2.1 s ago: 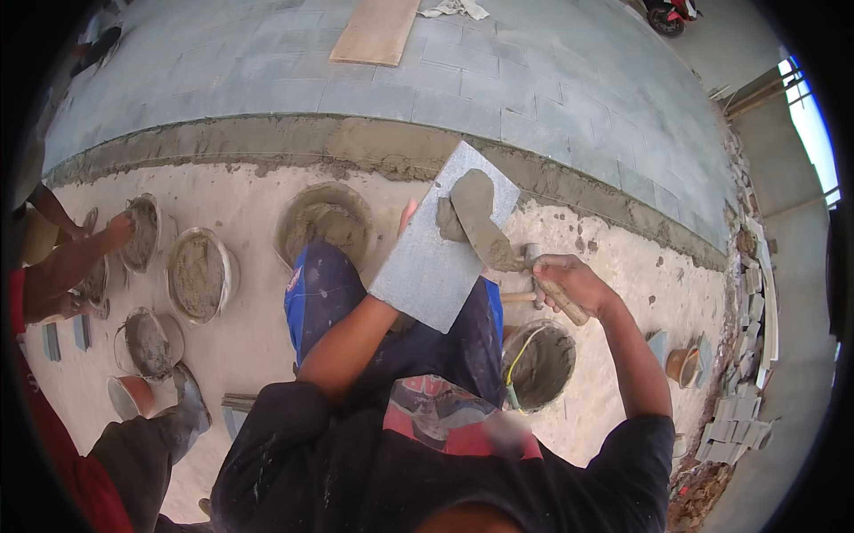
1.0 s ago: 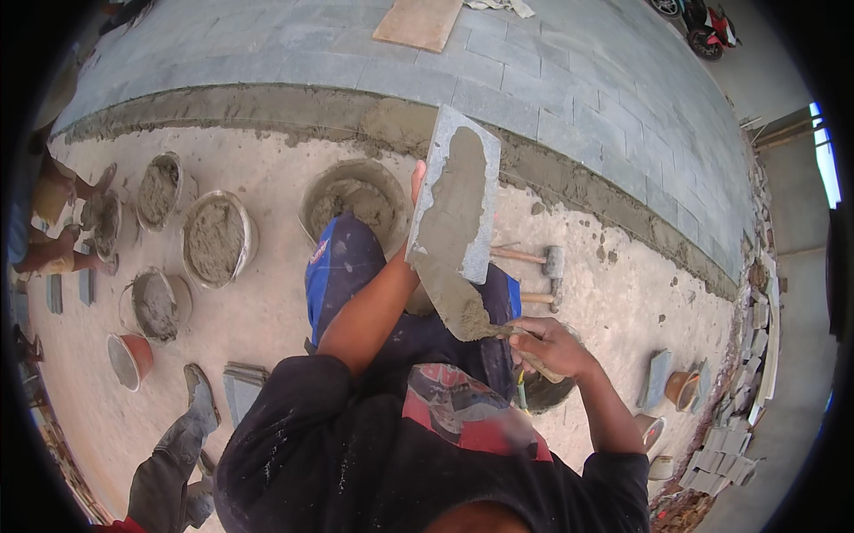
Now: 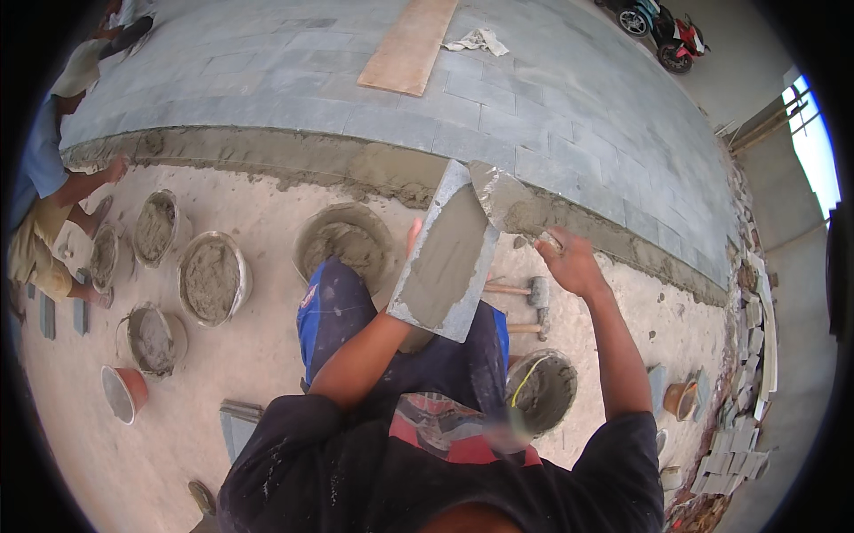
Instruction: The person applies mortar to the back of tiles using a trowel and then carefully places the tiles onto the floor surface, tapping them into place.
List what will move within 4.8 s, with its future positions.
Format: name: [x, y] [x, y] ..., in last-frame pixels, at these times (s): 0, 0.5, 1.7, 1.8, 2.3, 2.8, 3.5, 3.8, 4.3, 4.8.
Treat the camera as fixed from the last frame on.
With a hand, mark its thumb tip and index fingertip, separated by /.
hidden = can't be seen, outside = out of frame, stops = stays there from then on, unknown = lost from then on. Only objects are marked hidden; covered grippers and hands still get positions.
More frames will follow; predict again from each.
grey stone tile: [446, 251] [450, 250] [450, 247] [446, 247] [452, 246] [449, 244] [447, 226] [438, 225] stops
trowel with wooden handle: [520, 216] [524, 210] [544, 221] [530, 228] [544, 238] [500, 301] [470, 321] [446, 343] [487, 336] [566, 365]
left hand: [417, 219]/[470, 217] [419, 221]/[473, 222] [416, 219]/[468, 214] [415, 217]/[470, 213] [423, 215]/[477, 211] [418, 208]/[468, 206] [411, 197]/[468, 194] [403, 199]/[455, 193] [397, 197]/[445, 185] [397, 199]/[453, 191]
right hand: [540, 243]/[548, 230] [540, 233]/[550, 223] [561, 251]/[564, 247] [550, 261]/[551, 255] [562, 268]/[563, 271] [531, 319]/[534, 329] [494, 350]/[494, 341] [473, 369]/[475, 357] [506, 363]/[509, 349] [575, 396]/[574, 396]

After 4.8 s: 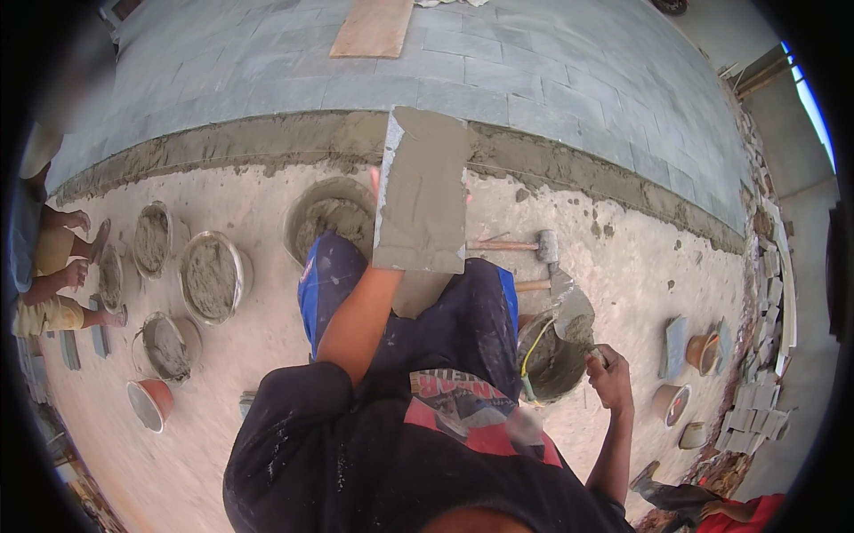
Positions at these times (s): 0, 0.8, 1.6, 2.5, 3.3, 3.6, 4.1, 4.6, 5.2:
grey stone tile: [422, 192] [438, 204] [456, 210] [461, 224] [462, 227] [455, 226] [458, 223] [446, 221] [451, 216]
trowel with wooden handle: [578, 326] [547, 347] [566, 358] [548, 361] [538, 215] [527, 194] [513, 202] [480, 237] [537, 218]
left hand: [372, 168]/[434, 150] [395, 176]/[460, 169] [416, 178]/[478, 177] [425, 187]/[485, 194] [431, 187]/[487, 194] [427, 187]/[482, 192] [427, 186]/[483, 188] [419, 185]/[469, 182] [414, 181]/[470, 178]
right hand: [588, 359]/[588, 359] [536, 364]/[542, 366] [576, 377]/[575, 384] [547, 374]/[542, 382] [537, 265]/[553, 246] [534, 247]/[547, 227] [538, 235]/[545, 219] [523, 257]/[519, 263] [559, 249]/[556, 246]

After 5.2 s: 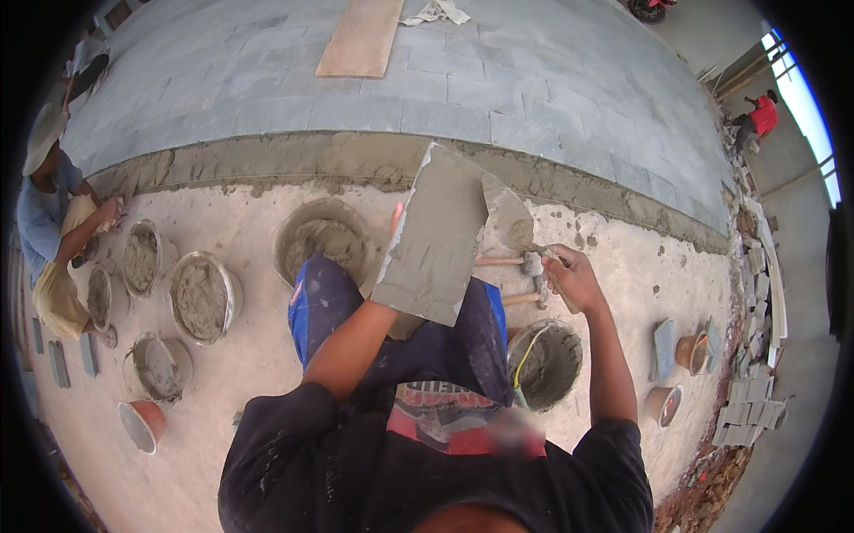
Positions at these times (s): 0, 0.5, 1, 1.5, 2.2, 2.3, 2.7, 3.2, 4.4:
grey stone tile: [434, 235] [428, 238] [426, 231] [415, 222] [371, 192] [353, 178] [274, 136] [246, 79] [381, 156]
trowel with wooden handle: [518, 233] [533, 231] [521, 272] [556, 377] [537, 364] [531, 361] [491, 334] hidden hidden
left hand: [396, 201]/[451, 197] [393, 202]/[454, 199] [388, 199]/[438, 194] [373, 193]/[420, 176] [311, 176]/[373, 133] [280, 171]/[344, 120] [208, 124]/[260, 80] [190, 70]/[226, 40] [333, 153]/[325, 163]
right hand: [540, 262]/[536, 259] [552, 260]/[550, 254] [539, 302]/[539, 293] [570, 393]/[574, 399] [434, 314]/[441, 296] [401, 300]/[409, 284] [307, 222]/[307, 206] [263, 51]/[242, 26] [436, 163]/[437, 169]

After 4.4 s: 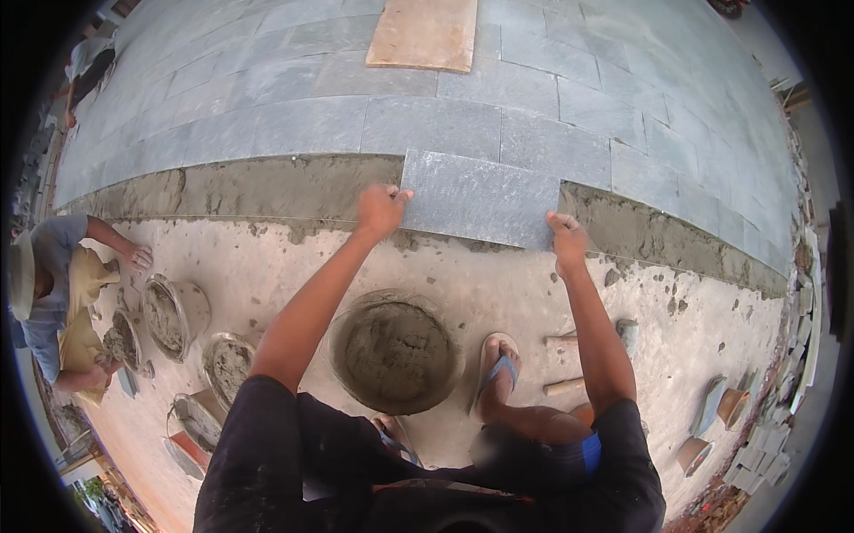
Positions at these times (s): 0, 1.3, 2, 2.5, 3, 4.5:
left hand: [410, 193]/[398, 204] [424, 194]/[409, 207] [436, 197]/[422, 209] [438, 199]/[423, 210] [438, 196]/[420, 210] [432, 198]/[416, 208]

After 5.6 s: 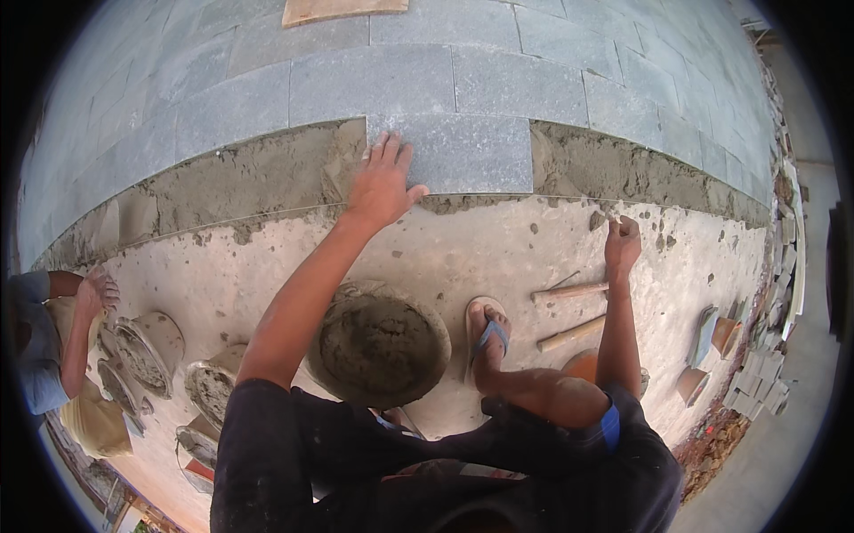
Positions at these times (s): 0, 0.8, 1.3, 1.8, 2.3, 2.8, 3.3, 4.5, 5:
rubber mallet: [582, 289] [609, 288] [566, 271] [546, 275] [545, 263] [514, 260] [515, 267] stops
metal nail: [614, 220] [562, 278] stops
left hand: [423, 187]/[405, 143] [444, 185]/[424, 138] [442, 186]/[421, 136] [447, 185]/[422, 134] [457, 163]/[422, 112] [455, 163]/[421, 113] unknown
right hand: [610, 221]/[621, 220] [587, 286]/[585, 288] [545, 296]/[550, 293] [535, 300]/[539, 297] [538, 288]/[543, 285] [518, 285]/[526, 280] [514, 292]/[522, 284] [542, 246]/[542, 247] [492, 160]/[498, 170]

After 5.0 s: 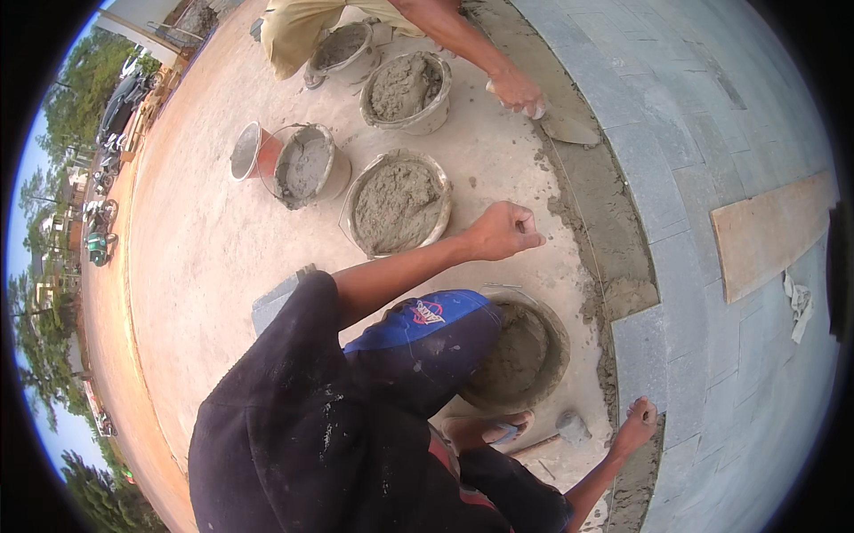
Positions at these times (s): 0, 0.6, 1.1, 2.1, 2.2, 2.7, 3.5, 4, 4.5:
grey stone tile: [274, 306] [274, 306] [288, 324] [298, 312] [463, 312] [696, 310] [613, 207] [632, 210] [691, 253]
wooden board: [774, 232] [774, 232] [774, 232] [774, 232] [774, 232] [774, 232] [767, 234] [742, 174] [742, 174]
left hand: [540, 242]/[521, 245] [325, 411]/[329, 427] [300, 332]/[316, 340] [235, 349]/[252, 352] [351, 365]/[363, 363] [645, 270]/[722, 263] [625, 166]/[600, 170] [637, 168]/[620, 184] [695, 222]/[678, 229]
right hand: [644, 399]/[636, 404] [569, 510]/[575, 506] outside [473, 425]/[469, 414] [532, 382]/[510, 371] [702, 316]/[706, 303] [716, 282]/[722, 295] [710, 225]/[712, 224] [718, 285]/[718, 283]

